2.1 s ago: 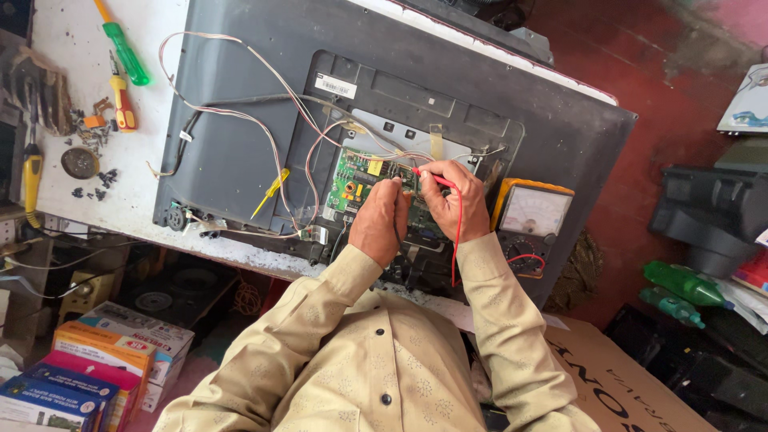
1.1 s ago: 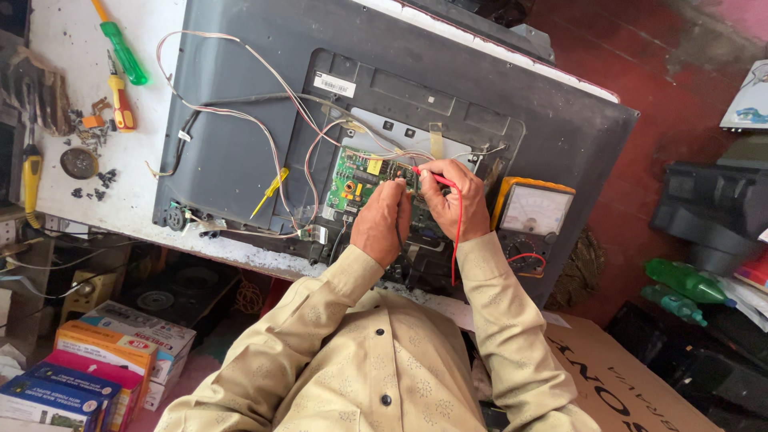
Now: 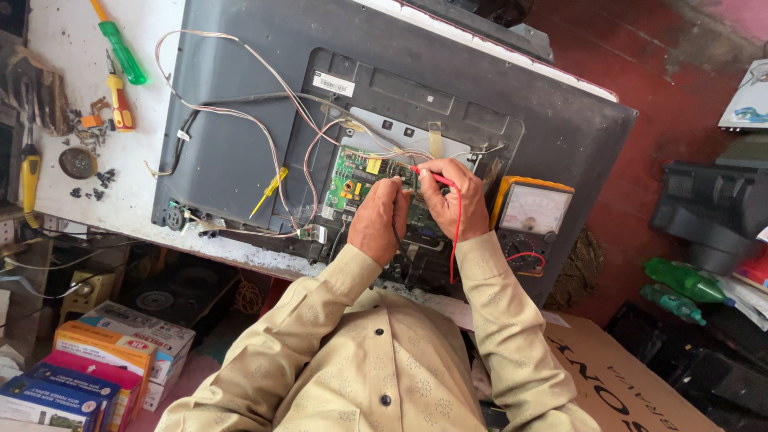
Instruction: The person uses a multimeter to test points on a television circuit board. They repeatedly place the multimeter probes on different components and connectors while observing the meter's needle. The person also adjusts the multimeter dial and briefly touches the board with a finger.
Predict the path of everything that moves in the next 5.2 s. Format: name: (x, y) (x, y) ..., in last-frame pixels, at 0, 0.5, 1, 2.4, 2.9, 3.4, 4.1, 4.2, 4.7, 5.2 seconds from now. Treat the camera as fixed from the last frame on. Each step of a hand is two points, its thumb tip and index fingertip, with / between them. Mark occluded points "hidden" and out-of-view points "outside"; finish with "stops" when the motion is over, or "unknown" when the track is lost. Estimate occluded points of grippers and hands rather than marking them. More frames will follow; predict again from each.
black multimeter probe: (396, 199) (396, 201) (398, 201) (397, 200) (397, 201) (396, 200) (394, 213) stops
left hand: (403, 193)/(399, 185) (404, 195)/(400, 186) (404, 200)/(403, 189) (404, 197)/(401, 188) (405, 196)/(400, 189) (403, 194)/(399, 187) (402, 213)/(397, 204) (401, 215)/(398, 206) (401, 214)/(398, 206) (406, 215)/(405, 202)

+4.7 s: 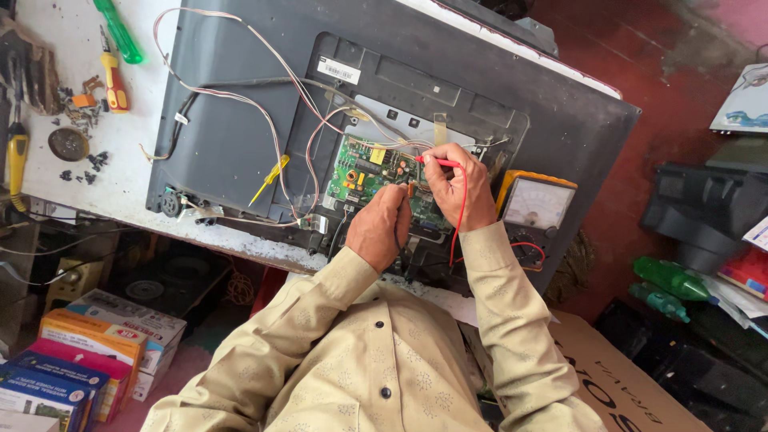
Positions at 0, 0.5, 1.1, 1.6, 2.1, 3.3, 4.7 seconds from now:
black multimeter probe: (400, 206) (404, 205) (404, 198) (405, 196) (409, 195) (410, 194) (404, 200)

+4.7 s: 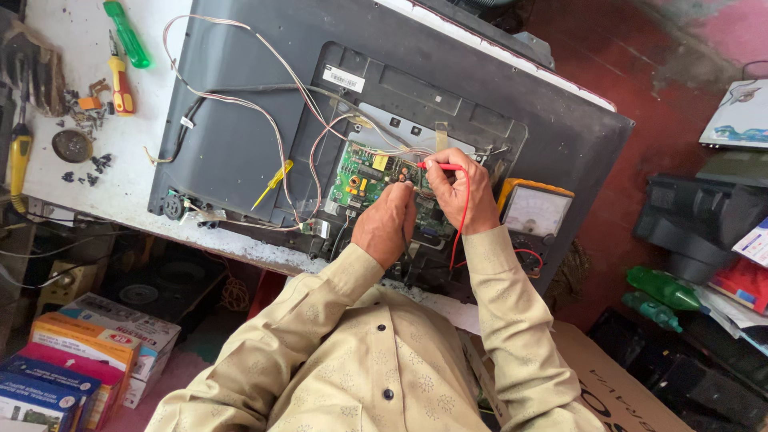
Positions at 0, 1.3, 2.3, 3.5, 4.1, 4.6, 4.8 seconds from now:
red multimeter probe: (439, 166) (445, 171) (450, 170) (450, 281) (413, 306) (437, 290) (444, 287)
black multimeter probe: (407, 205) (400, 207) (396, 211) (377, 300) (347, 301) (366, 270) (384, 268)
left hand: (413, 200)/(408, 195) (407, 206)/(403, 197) (403, 209)/(399, 198) (382, 307)/(374, 300) (352, 299)/(350, 290) (377, 268)/(376, 250) (393, 267)/(392, 251)
right hand: (430, 163)/(430, 164) (420, 179)/(428, 171) (435, 173)/(434, 162) (443, 280)/(441, 273) (401, 302)/(405, 293) (424, 290)/(424, 279) (429, 292)/(430, 282)

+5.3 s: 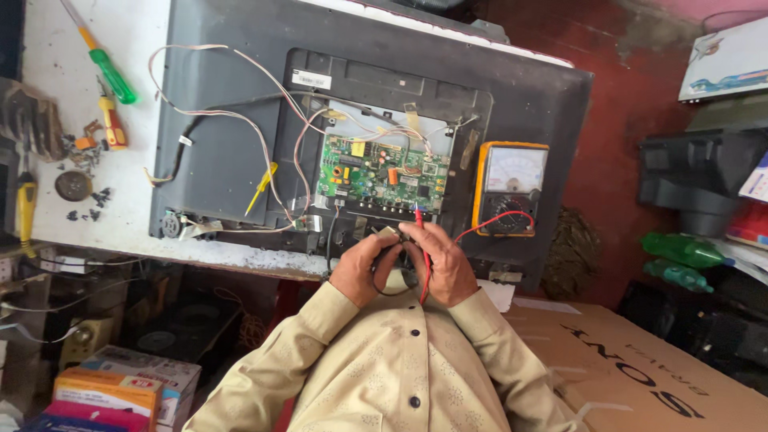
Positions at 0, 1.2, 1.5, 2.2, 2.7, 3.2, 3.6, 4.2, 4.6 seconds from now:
red multimeter probe: (421, 230) (401, 231) (400, 231) (407, 229) (424, 212) (427, 196) (430, 181) (435, 175) (422, 163)
black multimeter probe: (385, 246) (374, 257) (371, 257) (372, 257) (368, 247) (366, 232) stops
left hand: (396, 252)/(395, 239) (388, 256)/(386, 246) (387, 258)/(386, 247) (388, 257)/(385, 246) (382, 246)/(377, 235) (378, 230)/(374, 215) stops
right hand: (411, 247)/(405, 226) (392, 242)/(384, 230) (392, 243)/(385, 232) (395, 241)/(390, 229) (416, 220)/(411, 202) (422, 195)/(425, 188) (425, 181)/(427, 173) (428, 174)/(426, 167) (418, 162)/(414, 154)

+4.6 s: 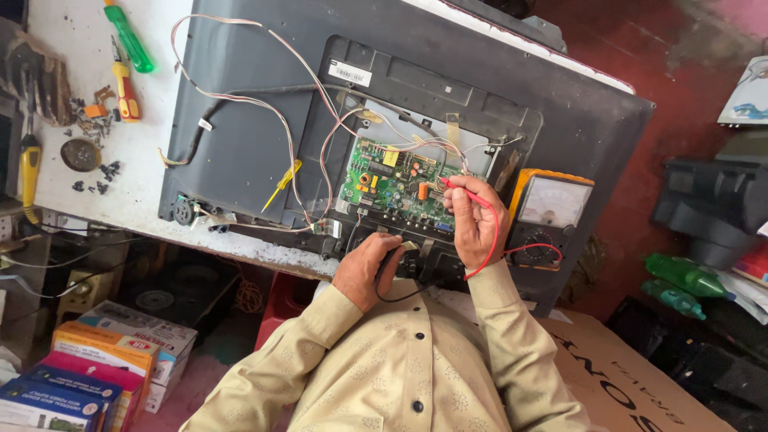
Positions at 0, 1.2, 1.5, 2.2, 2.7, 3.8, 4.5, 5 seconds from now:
red multimeter probe: (462, 192) (456, 192) (459, 189) (519, 223) (433, 200) (425, 198) (423, 196) (429, 190)
black multimeter probe: (389, 256) (385, 251) (386, 242) (444, 254) hidden hidden hidden hidden
left hand: (401, 253)/(398, 240) (396, 246)/(393, 233) (398, 237)/(395, 222) (452, 252)/(462, 234) (446, 259)/(453, 241) (441, 263)/(446, 250) (444, 261)/(449, 250) (445, 259)/(451, 236)
right hand: (458, 192)/(454, 181) (449, 191)/(448, 182) (456, 188)/(452, 178) (521, 221)/(518, 213) (427, 200)/(424, 188) (418, 199)/(417, 183) (418, 198)/(415, 184) (424, 190)/(422, 177)

